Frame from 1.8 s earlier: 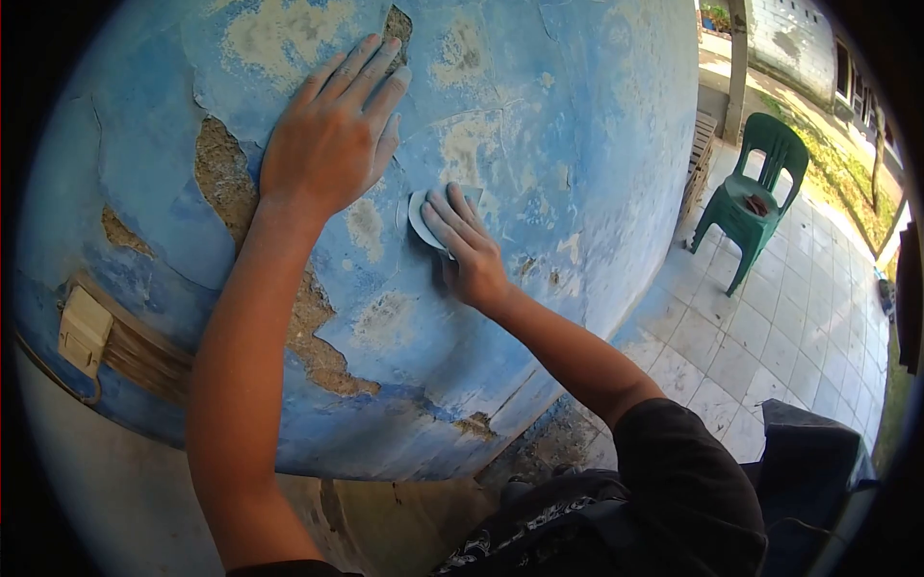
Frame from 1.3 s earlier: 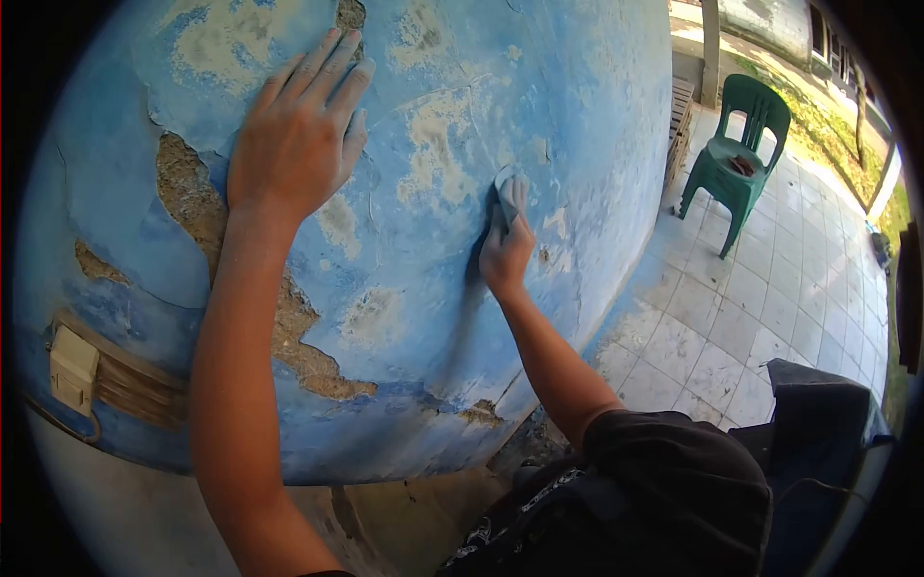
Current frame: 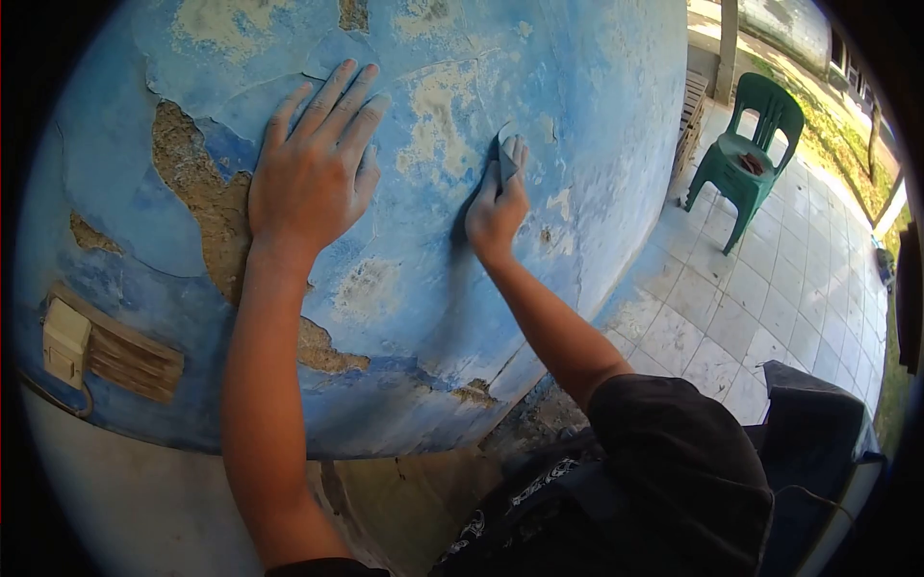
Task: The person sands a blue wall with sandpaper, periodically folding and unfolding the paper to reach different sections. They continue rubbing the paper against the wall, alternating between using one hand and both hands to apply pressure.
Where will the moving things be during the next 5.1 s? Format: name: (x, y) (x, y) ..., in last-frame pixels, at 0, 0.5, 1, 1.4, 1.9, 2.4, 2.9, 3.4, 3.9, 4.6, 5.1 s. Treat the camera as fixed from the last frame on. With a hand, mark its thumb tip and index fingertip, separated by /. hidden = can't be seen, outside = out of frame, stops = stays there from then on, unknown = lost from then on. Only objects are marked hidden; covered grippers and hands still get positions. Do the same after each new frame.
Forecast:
light blue sandpaper sheet: (508, 156) (474, 161) (417, 206) (447, 158) (427, 190) (485, 111) (526, 78) (481, 42) (438, 16) outside outside
left hand: (359, 148)/(381, 98) (363, 147)/(375, 105) (371, 153)/(379, 110) (378, 184)/(395, 140) (378, 199)/(386, 154) (374, 200)/(383, 154) (376, 196)/(385, 149) (378, 192)/(382, 144) (356, 156)/(355, 102) (322, 96)/(324, 43) (325, 95)/(346, 30)
right hand: (492, 168)/(506, 137) (464, 182)/(473, 147) (419, 235)/(407, 197) (445, 185)/(447, 145) (448, 203)/(422, 173) (501, 126)/(487, 93) (517, 88)/(521, 62) (461, 48)/(474, 11) (415, 41)/outside outside outside

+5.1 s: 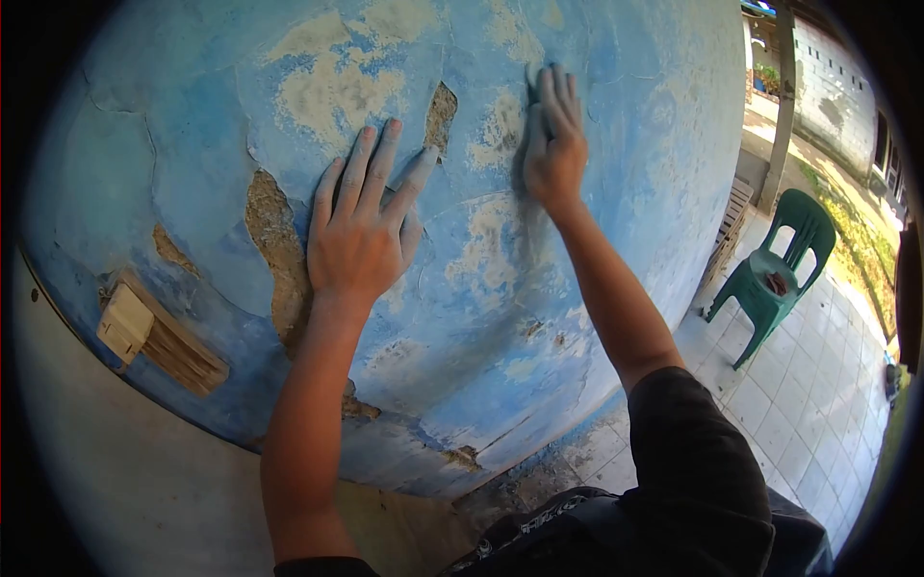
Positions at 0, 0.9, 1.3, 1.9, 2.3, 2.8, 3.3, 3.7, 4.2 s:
light blue sandpaper sheet: (549, 95) (512, 147) (552, 120) (574, 174) (558, 135) (575, 165) (620, 202) (630, 207) (614, 158)
left hand: (401, 205)/(428, 155) (429, 205)/(450, 153) (433, 207)/(452, 158) (505, 211)/(520, 165) (509, 208)/(517, 160) (527, 209)/(521, 168) (628, 237)/(619, 191) (641, 215)/(627, 202) (608, 183)/(610, 133)
right hand: (529, 108)/(533, 72) (502, 167)/(502, 127) (545, 133)/(551, 98) (564, 191)/(554, 162) (550, 157)/(548, 118) (583, 180)/(567, 156) (621, 216)/(598, 192) (635, 198)/(615, 183) (637, 135)/(618, 119)

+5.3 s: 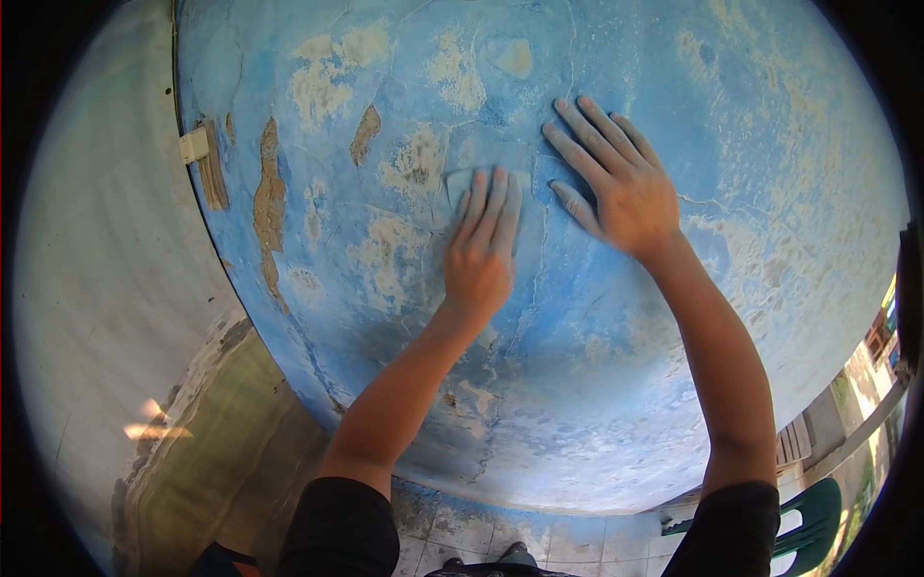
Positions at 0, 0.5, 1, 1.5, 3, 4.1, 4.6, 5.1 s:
light blue sandpaper sheet: (485, 199) (497, 205) (476, 169) (506, 217) (492, 184) (468, 171) (459, 162) (482, 166)
left hand: (496, 220)/(508, 180) (485, 220)/(510, 179) (482, 196)/(491, 149) (502, 230)/(516, 196) (463, 208)/(511, 180) (463, 206)/(491, 173) (440, 189)/(463, 149) (481, 198)/(499, 155)
right hand: (560, 177)/(549, 123) (566, 173)/(559, 131) (576, 172)/(571, 136) (576, 173)/(572, 138) (560, 173)/(564, 117) (568, 165)/(562, 129) (576, 164)/(566, 130) (583, 164)/(575, 130)

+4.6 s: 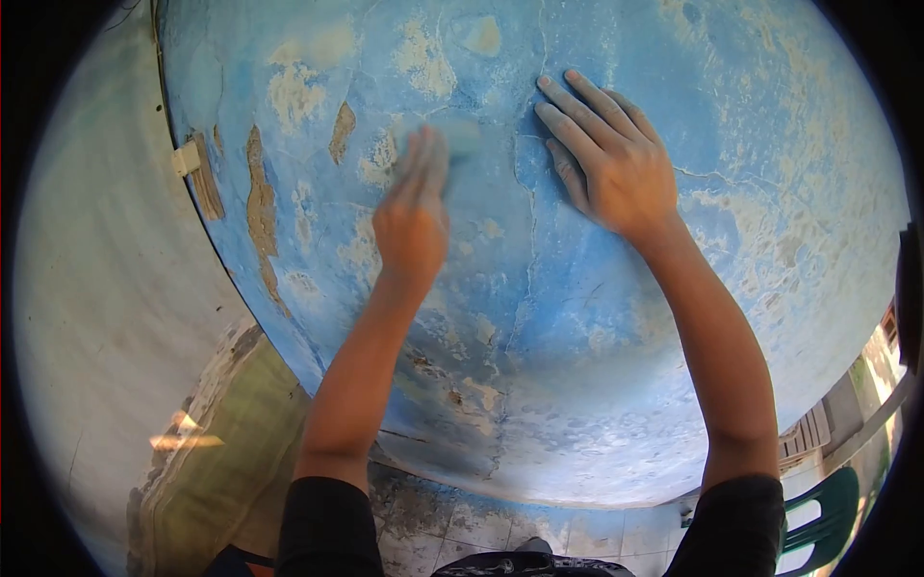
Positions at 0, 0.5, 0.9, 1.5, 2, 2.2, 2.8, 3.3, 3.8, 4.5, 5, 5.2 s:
light blue sandpaper sheet: (437, 151) (460, 153) (482, 187) (461, 116) (493, 181) (457, 144) (466, 178) (443, 140) (494, 235) (488, 219) (476, 180) (481, 194)
left hand: (421, 180)/(440, 137) (463, 186)/(476, 139) (460, 198)/(472, 158) (463, 149)/(468, 104) (474, 203)/(499, 162) (454, 179)/(463, 128) (457, 217)/(464, 164) (450, 192)/(454, 134) (482, 260)/(487, 210) (477, 248)/(482, 194) (472, 229)/(475, 174) (475, 230)/(474, 177)
right hand: (560, 141)/(544, 105) (567, 140)/(554, 104) (574, 139)/(562, 106) (579, 119)/(576, 91) (558, 132)/(553, 100) (554, 134)/(547, 105) (529, 186)/(529, 140) (547, 164)/(547, 145) (573, 165)/(564, 143) (581, 155)/(564, 141) (569, 169)/(553, 150) (566, 157)/(551, 131)

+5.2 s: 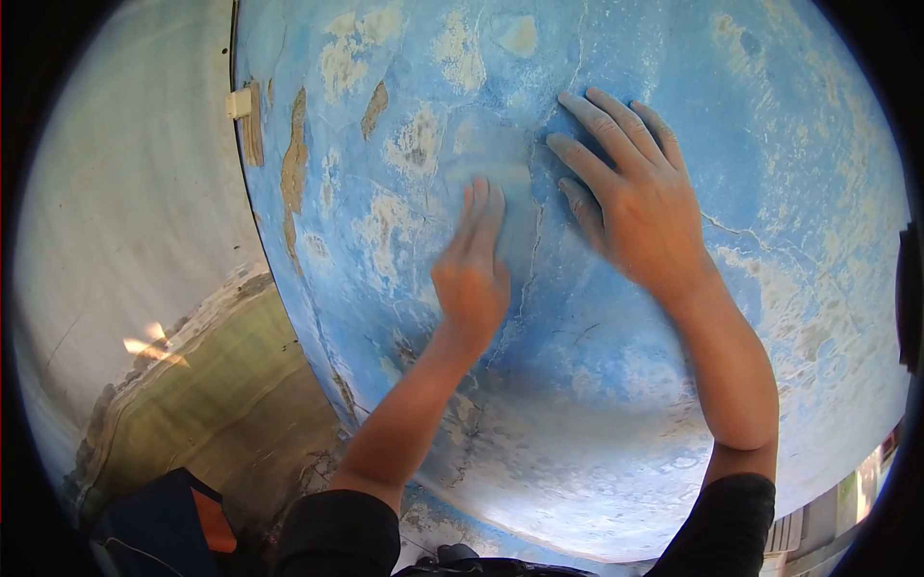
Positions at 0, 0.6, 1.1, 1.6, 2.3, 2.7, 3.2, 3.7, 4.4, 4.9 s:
light blue sandpaper sheet: (488, 199) (468, 115) (473, 149) (501, 230) (475, 171) (469, 176) (498, 231) (445, 181) (419, 176) (490, 204)
left hand: (474, 234)/(483, 180) (466, 180)/(476, 118) (457, 195)/(470, 134) (474, 253)/(499, 216) (455, 211)/(472, 160) (454, 228)/(467, 165) (473, 266)/(489, 212) (450, 230)/(445, 168) (418, 218)/(424, 161) (477, 247)/(481, 192)
right hand: (579, 177)/(565, 145) (576, 182)/(572, 149) (573, 182)/(568, 153) (570, 183)/(567, 156) (573, 182)/(570, 154) (568, 177)/(563, 147) (577, 194)/(572, 166) (569, 202)/(568, 178) (560, 179)/(562, 164) (558, 167)/(560, 152)

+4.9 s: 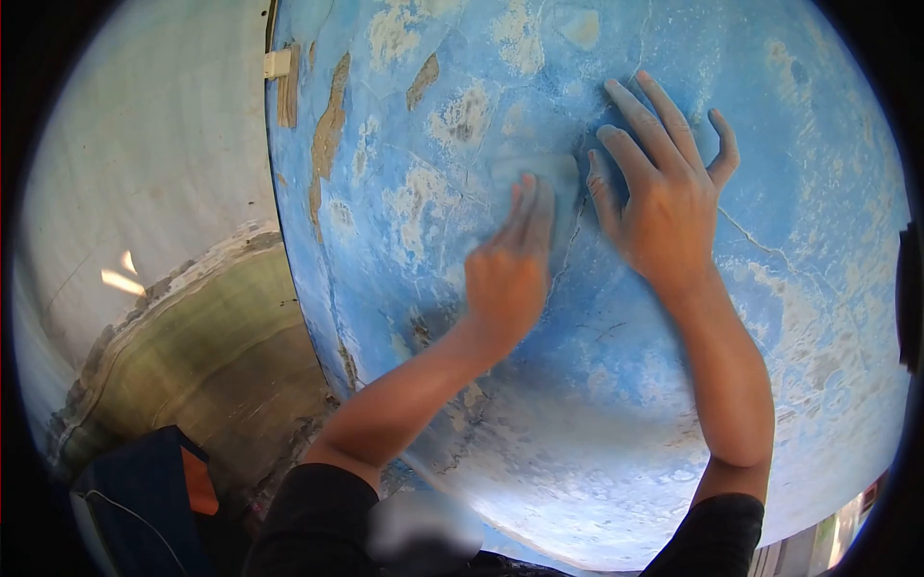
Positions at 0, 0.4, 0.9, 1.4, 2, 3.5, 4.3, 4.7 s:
light blue sandpaper sheet: (531, 188) (552, 196) (553, 195) (507, 198) (544, 231) (567, 239) (547, 223) (571, 237)
left hand: (512, 228)/(525, 174) (549, 224)/(555, 185) (555, 223)/(562, 174) (509, 217)/(507, 179) (540, 238)/(544, 200) (555, 251)/(569, 220) (537, 238)/(553, 205) (545, 241)/(556, 209)
right hand: (606, 158)/(611, 143) (601, 193)/(603, 170) (600, 201)/(597, 173) (597, 187)/(599, 159) (590, 202)/(591, 177) (633, 185)/(619, 161) (644, 210)/(629, 178) (643, 213)/(641, 187)

